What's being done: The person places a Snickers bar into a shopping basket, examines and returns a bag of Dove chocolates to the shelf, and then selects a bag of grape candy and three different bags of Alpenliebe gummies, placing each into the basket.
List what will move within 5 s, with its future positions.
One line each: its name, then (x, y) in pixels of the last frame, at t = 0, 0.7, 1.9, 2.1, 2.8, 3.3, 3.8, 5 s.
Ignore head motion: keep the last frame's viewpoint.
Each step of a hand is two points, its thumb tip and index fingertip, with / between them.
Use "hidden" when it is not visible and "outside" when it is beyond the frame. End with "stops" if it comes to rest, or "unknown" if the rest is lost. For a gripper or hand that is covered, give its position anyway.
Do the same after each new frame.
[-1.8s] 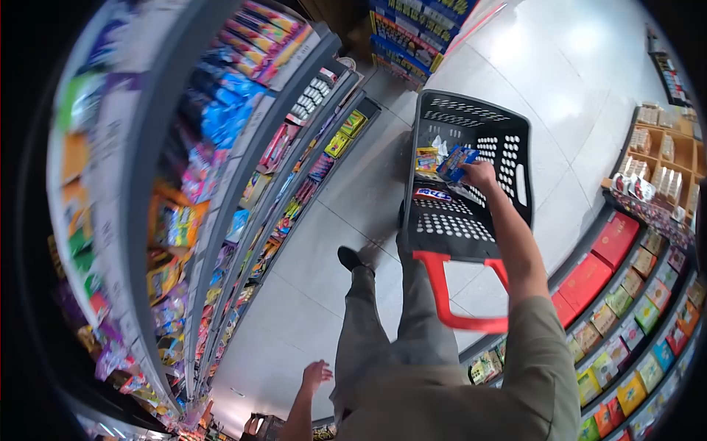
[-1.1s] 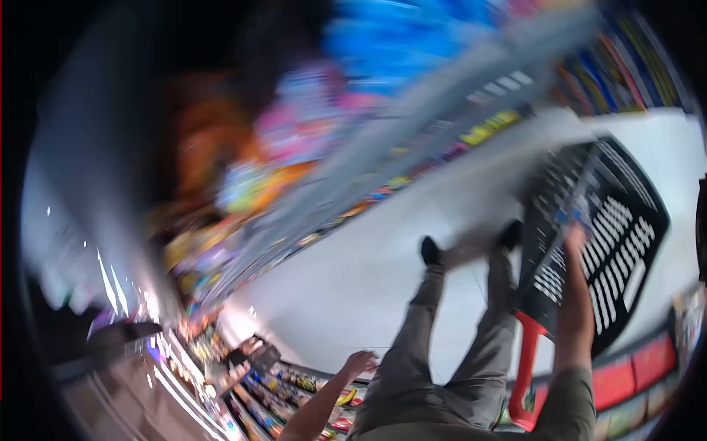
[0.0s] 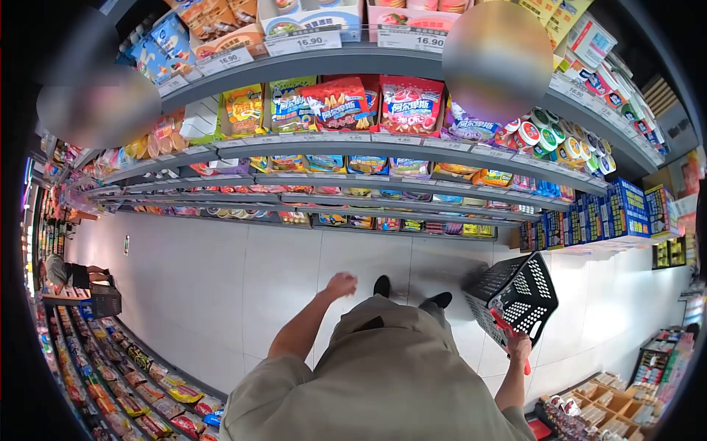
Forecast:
purple Alpenliebe gummy bag: (409, 168) (409, 168) (443, 254) (420, 271) (408, 272) (427, 286) (499, 311) (506, 287)
left hand: (356, 278)/(354, 285) (406, 158)/(399, 155) (435, 240)/(437, 248) (422, 236)/(432, 246) (431, 245)/(475, 266) (450, 258)/(454, 265) (483, 283)/(484, 278) (404, 340)/(403, 346)
right hand: (508, 330)/(515, 337) (510, 335)/(519, 340) (478, 283)/(465, 270) (462, 308)/(458, 283) (421, 321)/(423, 315) (453, 297)/(469, 269) (521, 320)/(521, 313) (493, 297)/(494, 299)

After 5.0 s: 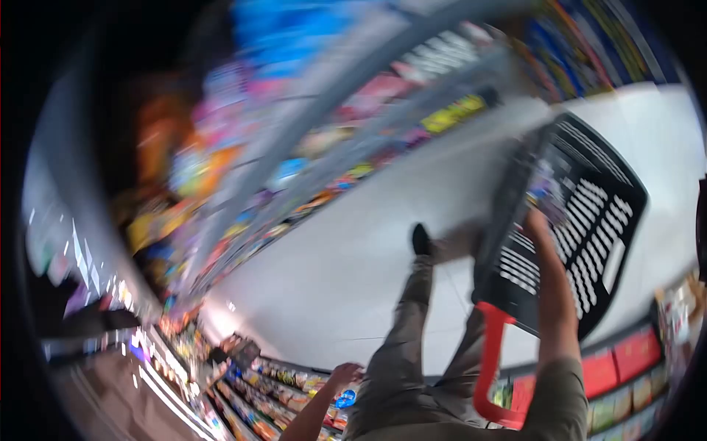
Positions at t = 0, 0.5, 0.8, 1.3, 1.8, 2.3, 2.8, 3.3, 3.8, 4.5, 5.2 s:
black shopping basket with red handle: (561, 226) (561, 226) (561, 226) (585, 224) (612, 222) (623, 226) (617, 218) (619, 216) (612, 225) (613, 227) (622, 236)
purple Alpenliebe gummy bag: (544, 190) (546, 235) stops
orange Alpenliebe gummy bag: (202, 177) (202, 177) (202, 177) (202, 177) (202, 177) (202, 177) (202, 177) (202, 177) (202, 177) (183, 207) (212, 364)
left hand: (356, 366)/(362, 368) (329, 360)/(334, 361) (337, 343)/(341, 344) (344, 361)/(350, 358) (368, 380)/(374, 378) (372, 329)/(376, 329) (213, 305)/(222, 284) (168, 206)/(174, 195) (140, 216)/(142, 201) (148, 235)/(151, 219) (155, 385)/(172, 381)
right hand: (522, 221)/(527, 220) (543, 342)/(546, 339) (482, 417)/(490, 418) (493, 436)/(523, 423) (546, 433)/(570, 417) (574, 422)/(586, 410) (577, 396)/(586, 393) (574, 393)/(586, 392) (566, 406)/(579, 403) (566, 405)/(578, 402) outside

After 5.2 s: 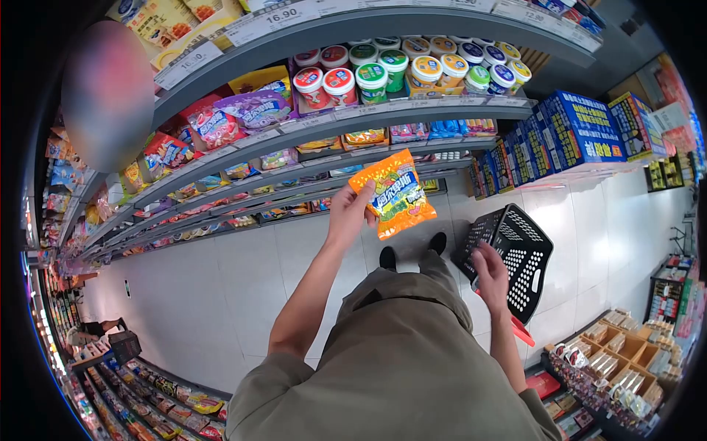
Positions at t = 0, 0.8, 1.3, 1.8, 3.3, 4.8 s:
black shopping basket with red handle: (511, 256) (511, 256) (511, 256) (511, 256) (528, 259) (541, 287)
orange Alpenliebe gummy bag: (393, 195) (424, 235) (482, 275) (529, 273) hidden (521, 275)
left hand: (371, 183)/(378, 189) (413, 218)/(415, 223) (482, 252)/(478, 248) (374, 325)/(372, 329) (377, 301)/(377, 304) (396, 363)/(398, 364)
right hand: (478, 258)/(482, 246) (443, 263)/(440, 255) (498, 282)/(497, 280) (529, 271)/(527, 277) (513, 309)/(511, 318) (508, 335)/(513, 333)

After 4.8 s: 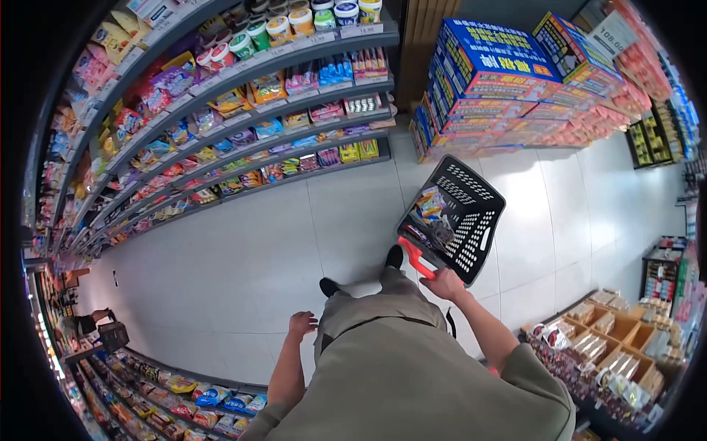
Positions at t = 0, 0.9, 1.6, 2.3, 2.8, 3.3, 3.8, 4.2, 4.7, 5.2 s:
black shopping basket with red handle: (453, 218) (340, 290) (279, 252) (235, 267) (185, 284) (168, 277) (141, 281) (131, 290) (122, 288) (109, 281)
left hand: (310, 312)/(314, 315) (247, 346)/(254, 345) (198, 361)/(202, 360) (187, 358)/(189, 360) (147, 326)/(151, 326) (149, 354)/(153, 355) (129, 330)/(132, 331) (123, 326)/(125, 327) (111, 302)/(114, 303) (104, 291)/(107, 292)
right hand: (422, 281)/(434, 281) (320, 280)/(331, 298) (261, 263)/(262, 268) (226, 285)/(228, 288) (181, 295)/(186, 297) (163, 283)/(165, 282) (137, 279)/(141, 285) (130, 288)/(132, 292) (118, 287)/(122, 289) (105, 281)/(109, 286)

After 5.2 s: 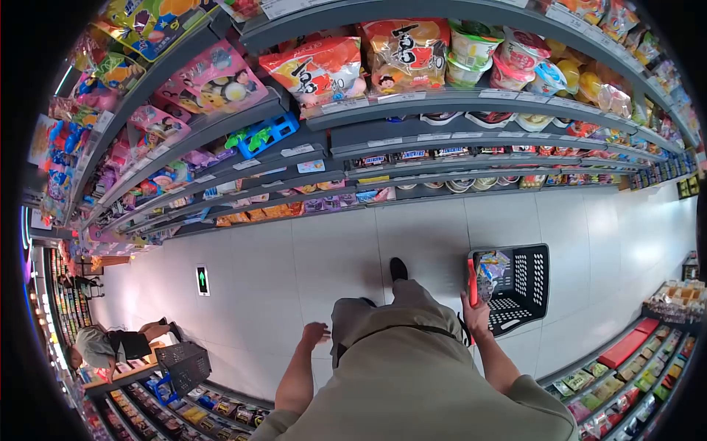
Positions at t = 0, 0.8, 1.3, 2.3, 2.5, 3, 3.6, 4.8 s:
black shopping basket with red handle: (509, 287) (445, 293) (434, 314) (471, 300) (478, 296) (489, 286) stops
brown Snickers bag: hidden hidden hidden hidden hidden (452, 296) (452, 296) (482, 279)
left hand: (324, 322)/(329, 324) (278, 293)/(279, 296) (282, 288)/(282, 290) (300, 299)/(300, 301) (300, 282)/(301, 284) (316, 248)/(316, 251) (325, 278)/(323, 284) (454, 258)/(475, 222)
right hand: (465, 294)/(469, 304) (403, 326)/(418, 333) (391, 366)/(405, 369) (465, 372)/(468, 371) (467, 369)/(472, 368) (482, 358)/(481, 344) (444, 295)/(444, 294) (495, 295)/(493, 290)

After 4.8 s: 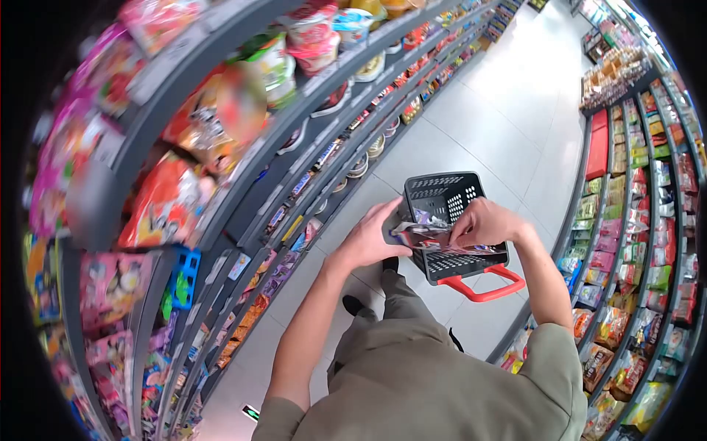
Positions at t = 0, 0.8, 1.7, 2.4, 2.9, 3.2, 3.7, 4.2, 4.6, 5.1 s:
brown Snickers bag: (440, 238) (309, 279) (256, 224) (242, 220) (243, 219) (247, 208) stops
left hand: (402, 246)/(392, 202) (286, 322)/(295, 308) (251, 254)/(246, 253) (221, 230)/(209, 228) (222, 232)/(213, 227) (227, 245)/(216, 245) (299, 282)/(290, 278) (319, 341)/(319, 343) (327, 324)/(328, 326) (349, 342)/(349, 345)
right hand: (461, 243)/(456, 240) (361, 256)/(352, 258) (277, 214)/(273, 204) (246, 190)/(244, 182) (251, 199)/(249, 183) (302, 201)/(304, 180) (442, 216)/(440, 212) (516, 254)/(520, 250) (514, 272)/(520, 270) (515, 267)/(511, 266)

